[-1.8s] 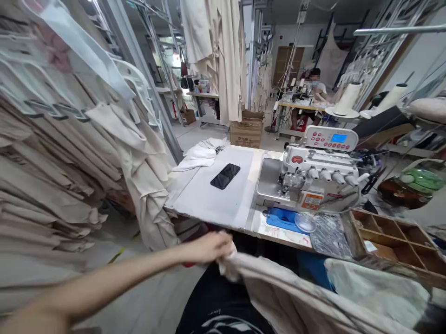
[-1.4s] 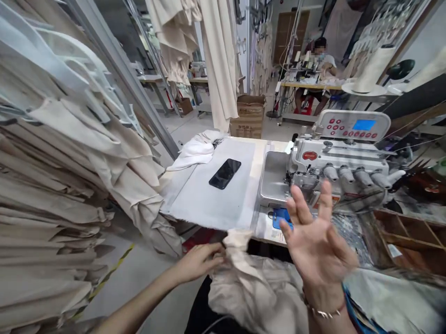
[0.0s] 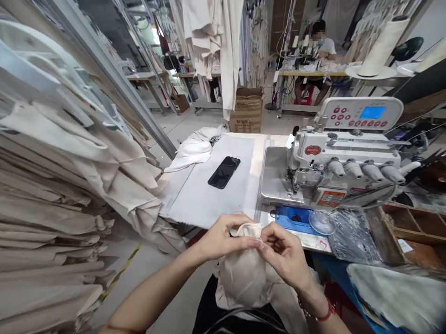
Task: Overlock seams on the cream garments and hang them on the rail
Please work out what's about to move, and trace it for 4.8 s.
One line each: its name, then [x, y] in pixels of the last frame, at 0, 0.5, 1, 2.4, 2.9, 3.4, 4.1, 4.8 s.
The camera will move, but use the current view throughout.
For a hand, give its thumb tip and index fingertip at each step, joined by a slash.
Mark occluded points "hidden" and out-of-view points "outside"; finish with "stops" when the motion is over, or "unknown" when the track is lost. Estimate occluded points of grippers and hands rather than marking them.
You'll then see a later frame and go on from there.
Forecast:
cream garment: [245, 274] [248, 255] [244, 257] [275, 242] [282, 240] [287, 234] [270, 222] [274, 233]
left hand: [256, 238]/[255, 231] [243, 209]/[248, 214] [245, 207]/[240, 214] [289, 202]/[297, 194] [302, 204]/[309, 197] [300, 200]/[306, 191] [280, 174]/[283, 172] [264, 200]/[261, 213]
right hand: [255, 243]/[264, 249] [242, 226]/[245, 220] [238, 224]/[242, 221] [283, 226]/[279, 239] [295, 226]/[289, 238] unknown

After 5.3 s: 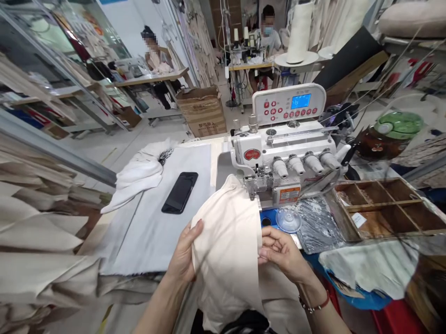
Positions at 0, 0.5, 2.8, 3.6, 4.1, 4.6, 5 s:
cream garment: [229, 250] [231, 249] [232, 217] [214, 208] [208, 216] [223, 224] [220, 225]
left hand: [208, 220]/[210, 216] [214, 227]/[218, 228] unknown
right hand: [254, 253]/[256, 243] [259, 237]/[253, 249] [258, 217]/[257, 233] [260, 220]/[255, 226] [254, 237]/[260, 260] [251, 228]/[262, 248] [255, 264]/[253, 280]

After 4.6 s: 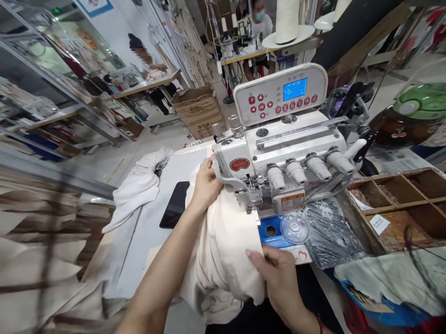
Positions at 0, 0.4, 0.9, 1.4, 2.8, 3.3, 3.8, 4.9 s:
cream garment: [216, 246] [215, 244] [208, 252] [191, 226] hidden [137, 299] [127, 275] [155, 260]
right hand: [248, 249]/[264, 270] [256, 294]/[255, 312] [248, 324]/outside [239, 253]/[232, 273] [191, 302]/[210, 273] unknown

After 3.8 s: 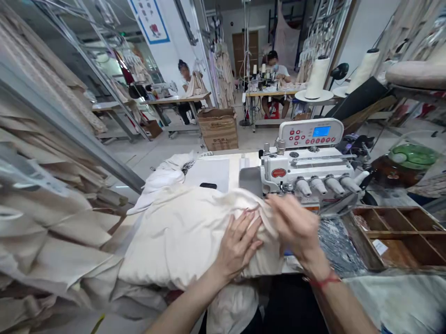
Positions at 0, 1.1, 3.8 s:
left hand: [255, 240]/[260, 224] [272, 219]/[272, 221] unknown
right hand: [277, 207]/[268, 206] [262, 250]/[260, 255] [267, 299]/[260, 299]

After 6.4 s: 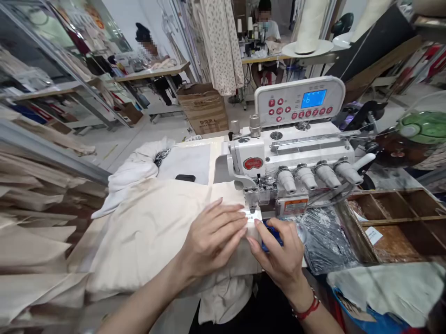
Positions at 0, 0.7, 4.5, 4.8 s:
cream garment: [174, 232] [171, 237] [214, 223] [213, 198]
left hand: [241, 224]/[250, 220] [235, 210]/[244, 204] [221, 116]/[214, 113] [210, 79]/[203, 72]
right hand: [255, 233]/[253, 222] [246, 240]/[250, 253] unknown

